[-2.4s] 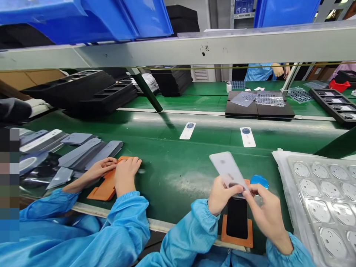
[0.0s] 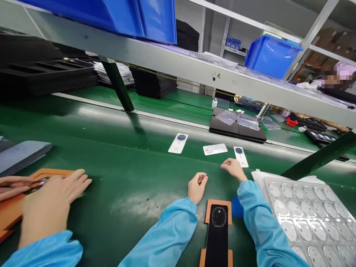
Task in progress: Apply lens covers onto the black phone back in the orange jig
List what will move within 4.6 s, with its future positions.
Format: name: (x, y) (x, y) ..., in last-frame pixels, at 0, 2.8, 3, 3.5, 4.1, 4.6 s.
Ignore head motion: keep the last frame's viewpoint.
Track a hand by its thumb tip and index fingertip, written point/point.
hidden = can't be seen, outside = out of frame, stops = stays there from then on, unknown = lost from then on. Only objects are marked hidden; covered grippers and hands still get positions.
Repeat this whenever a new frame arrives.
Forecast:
white phone back cover: (241, 156) (202, 175) (203, 178) (196, 174) (219, 196) (229, 195)
round lens cover: hidden (344, 231) (267, 229) (219, 215) (225, 216) (225, 216)
left hand: (208, 176)/(206, 176) (208, 177)/(206, 173) (208, 179)/(204, 175) (200, 176)/(200, 174) (225, 197)/(228, 193) (229, 204)/(231, 192)
right hand: (221, 166)/(224, 163) (347, 231)/(350, 232) (271, 223)/(264, 215) (225, 227)/(217, 220) (231, 197)/(229, 198) (236, 195)/(232, 195)

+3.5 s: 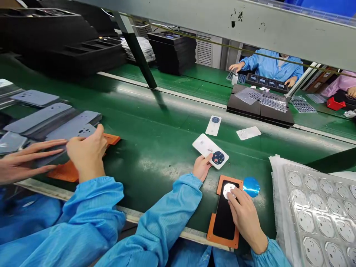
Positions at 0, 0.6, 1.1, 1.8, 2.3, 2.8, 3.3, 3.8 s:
white phone back cover: (210, 151) (229, 174) (240, 176) (220, 171) (231, 208) (229, 211) (229, 212) (266, 203)
left hand: (214, 153)/(214, 152) (237, 177)/(240, 174) (241, 185)/(244, 174) (222, 179)/(225, 176) (222, 203)/(231, 197) (221, 204)/(228, 194) (218, 210)/(227, 198) (246, 206)/(247, 204)
right hand: (235, 202)/(227, 195) (243, 178)/(241, 179) (249, 178)/(244, 177) (262, 190)/(262, 193) (244, 209)/(235, 200) (241, 209)/(232, 194) (241, 216)/(232, 199) (260, 203)/(259, 201)

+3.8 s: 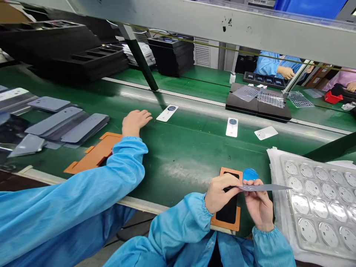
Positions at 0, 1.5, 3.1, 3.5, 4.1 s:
white phone back cover: (261, 188) (228, 117) (247, 129) stops
white phone back cover: (232, 127) (232, 127) hidden hidden (214, 158)
left hand: (242, 189)/(244, 188) (209, 139)/(211, 143) unknown
right hand: (256, 188)/(256, 187) (215, 130)/(218, 131) outside outside (234, 188)/(230, 182)

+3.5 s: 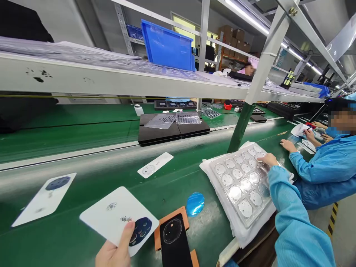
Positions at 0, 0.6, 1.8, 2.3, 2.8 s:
white phone back cover: hidden (67, 263) (100, 253) (103, 255) (92, 250)
round lens cover: hidden (170, 233) (161, 240) stops
right hand: (258, 159)/(263, 159) (175, 239)/(167, 238) (162, 224)/(158, 225) (162, 224)/(159, 226) (203, 202)/(206, 207)

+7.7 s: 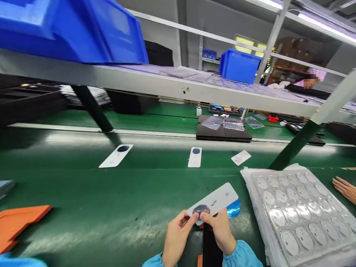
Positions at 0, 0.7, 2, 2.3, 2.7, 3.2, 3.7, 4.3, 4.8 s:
white phone back cover: (213, 203) (218, 153) (235, 159) stops
white phone back cover: (195, 156) (195, 156) hidden hidden hidden (174, 206) (167, 206) (175, 204) (199, 208)
round lens cover: hidden hidden hidden hidden hidden (237, 229) (213, 221) stops
left hand: (199, 214)/(198, 218) (190, 180)/(191, 184) unknown
right hand: (201, 217)/(204, 207) (204, 159)/(211, 155) (303, 208)/(299, 205) (349, 217)/(345, 218) (333, 195)/(343, 205) (246, 226)/(240, 221) (218, 231)/(209, 225) (214, 231)/(208, 224) (213, 209)/(211, 208)

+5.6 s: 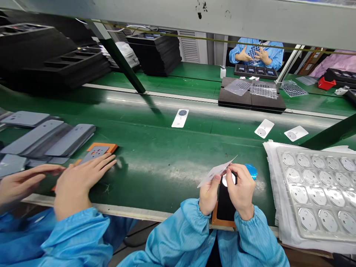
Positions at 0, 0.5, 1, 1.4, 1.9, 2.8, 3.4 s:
white phone back cover: (217, 171) (219, 171) (222, 172) (217, 168) (228, 192) (229, 197) (229, 196)
left hand: (217, 175)/(225, 167) (220, 175)/(224, 168) (223, 178)/(227, 169) (215, 172)/(221, 167) (222, 190)/(231, 181) (220, 191)/(227, 184) (219, 199)/(226, 189)
right hand: (230, 170)/(227, 169) (232, 168)/(230, 171) (229, 170)/(228, 169) (237, 169)/(235, 171) (243, 187)/(238, 175) (237, 191)/(231, 181) (239, 202)/(231, 186)

